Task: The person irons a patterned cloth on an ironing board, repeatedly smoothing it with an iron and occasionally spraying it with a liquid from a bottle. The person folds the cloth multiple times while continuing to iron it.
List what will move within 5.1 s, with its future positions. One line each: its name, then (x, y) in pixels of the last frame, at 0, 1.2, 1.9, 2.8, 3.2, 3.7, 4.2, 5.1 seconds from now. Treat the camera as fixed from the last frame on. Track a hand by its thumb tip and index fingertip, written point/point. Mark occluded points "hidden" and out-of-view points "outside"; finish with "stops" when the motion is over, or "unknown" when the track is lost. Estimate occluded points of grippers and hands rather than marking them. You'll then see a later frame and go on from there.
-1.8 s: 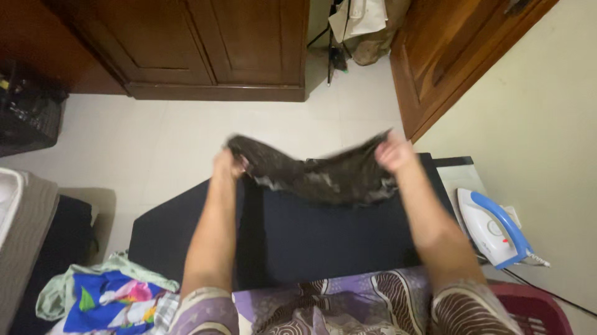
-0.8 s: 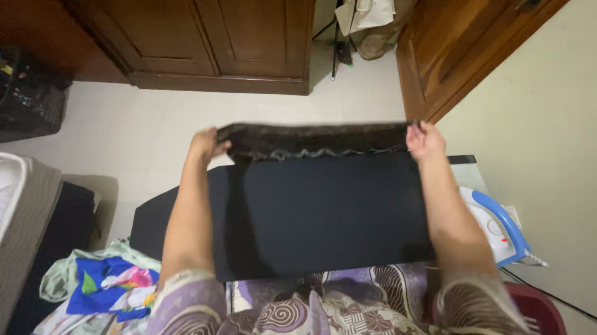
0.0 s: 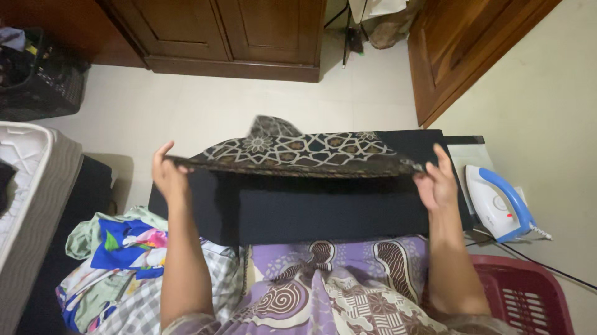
dark patterned cloth: (298, 154) (316, 167) (320, 170) (319, 180) (323, 175) stops
white and blue iron: (497, 203) (497, 203) (497, 203) (491, 197) (491, 203) (349, 199) (333, 201) (283, 216)
left hand: (170, 162)/(173, 144) (207, 165)/(214, 156) (196, 201)/(212, 201) (230, 211)/(215, 216) (230, 197)/(225, 205) (230, 198)/(227, 205) (232, 200)/(227, 205) (234, 199)/(233, 201)
right hand: (429, 169)/(437, 151) (432, 184)/(427, 170) (458, 187)/(458, 177) (502, 199)/(515, 186) (500, 207)/(510, 202) (362, 197)/(356, 183) (337, 196)/(345, 187) (283, 215)/(286, 200)

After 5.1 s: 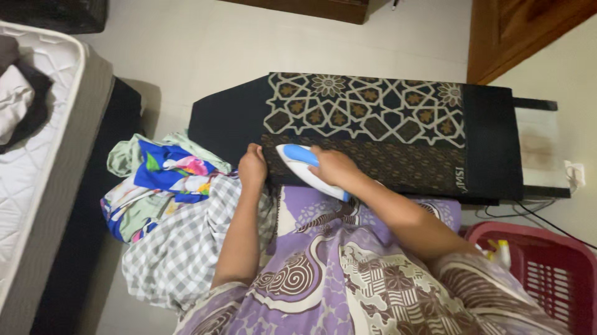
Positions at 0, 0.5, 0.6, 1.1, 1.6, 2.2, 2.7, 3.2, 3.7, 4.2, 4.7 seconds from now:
white and blue iron: (312, 169) (302, 111) (296, 123) (294, 168) (449, 155) (299, 121) (381, 103) (429, 131) (388, 165) (456, 150) (408, 135)
left hand: (260, 147)/(258, 149) (259, 147)/(255, 145) (251, 150)/(244, 144) (235, 128)/(219, 117) (295, 143)/(280, 123) (277, 143)/(269, 125) (277, 144)/(268, 124) (275, 142)/(266, 124) (271, 141)/(262, 126) stops
right hand: (311, 168)/(315, 152) (299, 106)/(304, 92) (295, 118)/(297, 107) (298, 167)/(296, 151) (454, 144)/(468, 141) (295, 119)/(300, 107) (386, 95)/(389, 94) (425, 121)/(436, 111) (388, 162)/(396, 153) (449, 143)/(454, 140) (412, 127)/(413, 120)

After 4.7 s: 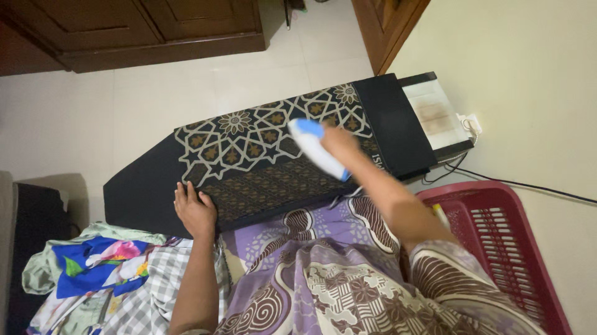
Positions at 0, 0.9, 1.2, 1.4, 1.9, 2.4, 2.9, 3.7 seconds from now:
dark patterned cloth: (278, 155) (277, 157) (277, 155) (276, 152) (287, 168) (291, 183) (281, 148) (283, 152)
white and blue iron: (318, 149) (405, 119) stops
left hand: (201, 193)/(188, 182) (187, 190)/(180, 196) (188, 190)/(183, 197) (187, 191)/(182, 197) (199, 235)/(189, 234) (195, 252)/(206, 245) (168, 151)/(174, 159) (185, 212)/(184, 216)
right hand: (327, 137)/(326, 130) (372, 153)/(383, 143) (370, 156)/(389, 149) (367, 145)/(380, 147) (392, 186)/(403, 187) (416, 194)/(410, 180) (373, 109)/(380, 105) (388, 156)/(395, 153)

